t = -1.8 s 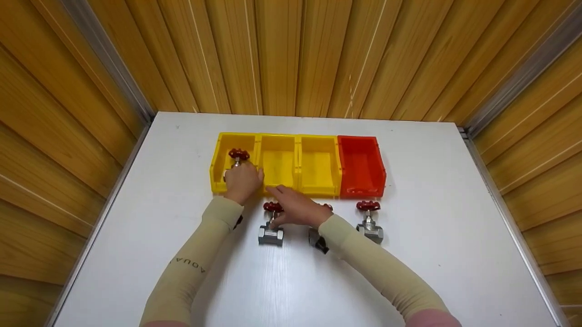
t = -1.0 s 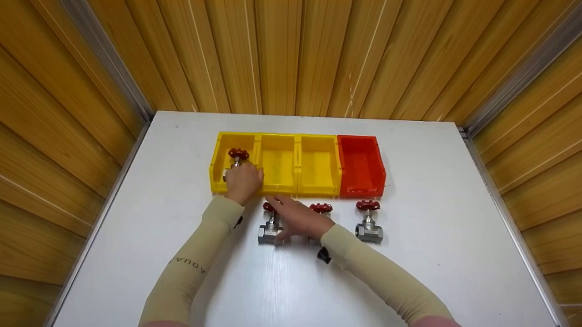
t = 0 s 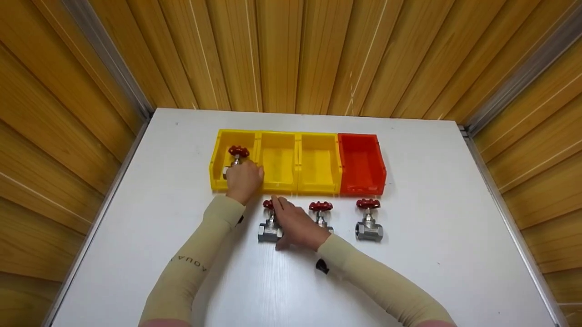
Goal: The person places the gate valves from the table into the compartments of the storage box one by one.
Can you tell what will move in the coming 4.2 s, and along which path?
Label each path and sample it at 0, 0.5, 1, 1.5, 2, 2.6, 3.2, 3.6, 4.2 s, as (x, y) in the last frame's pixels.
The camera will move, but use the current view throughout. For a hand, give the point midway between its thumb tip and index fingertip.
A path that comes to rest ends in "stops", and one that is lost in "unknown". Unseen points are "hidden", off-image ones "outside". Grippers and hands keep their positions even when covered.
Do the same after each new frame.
silver gate valve with red handwheel: (271, 223) (272, 223) (271, 222) (272, 221) (272, 218) (274, 214) (274, 206) (276, 202) (276, 196)
right hand: (278, 224) (279, 224) (279, 224) (280, 221) (280, 219) (282, 214) (282, 207) (283, 203) (284, 196)

